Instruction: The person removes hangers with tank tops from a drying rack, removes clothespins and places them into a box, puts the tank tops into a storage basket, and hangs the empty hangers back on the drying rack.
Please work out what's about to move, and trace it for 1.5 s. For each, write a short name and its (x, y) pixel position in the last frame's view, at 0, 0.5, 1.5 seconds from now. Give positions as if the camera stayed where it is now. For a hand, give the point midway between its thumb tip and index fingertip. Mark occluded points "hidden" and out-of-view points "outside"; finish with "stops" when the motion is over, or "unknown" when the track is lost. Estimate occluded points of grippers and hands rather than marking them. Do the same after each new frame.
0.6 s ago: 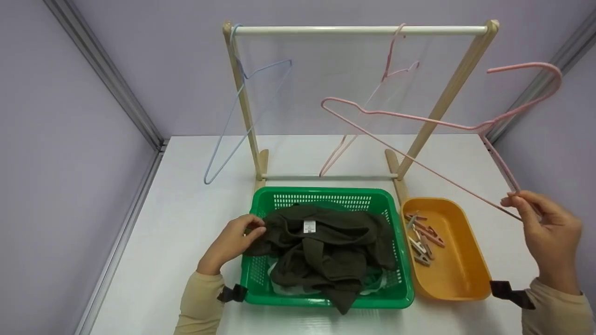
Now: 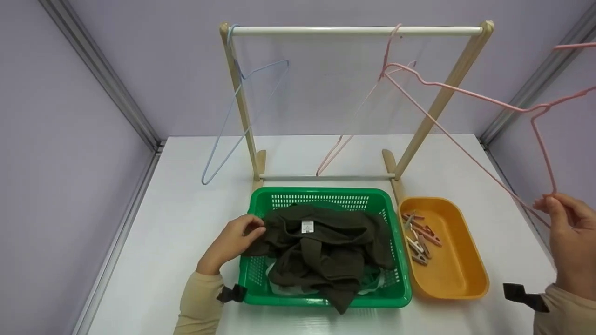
pink wire hanger: (510, 121) (484, 107) hidden
right hand: (541, 193) (520, 182) unknown

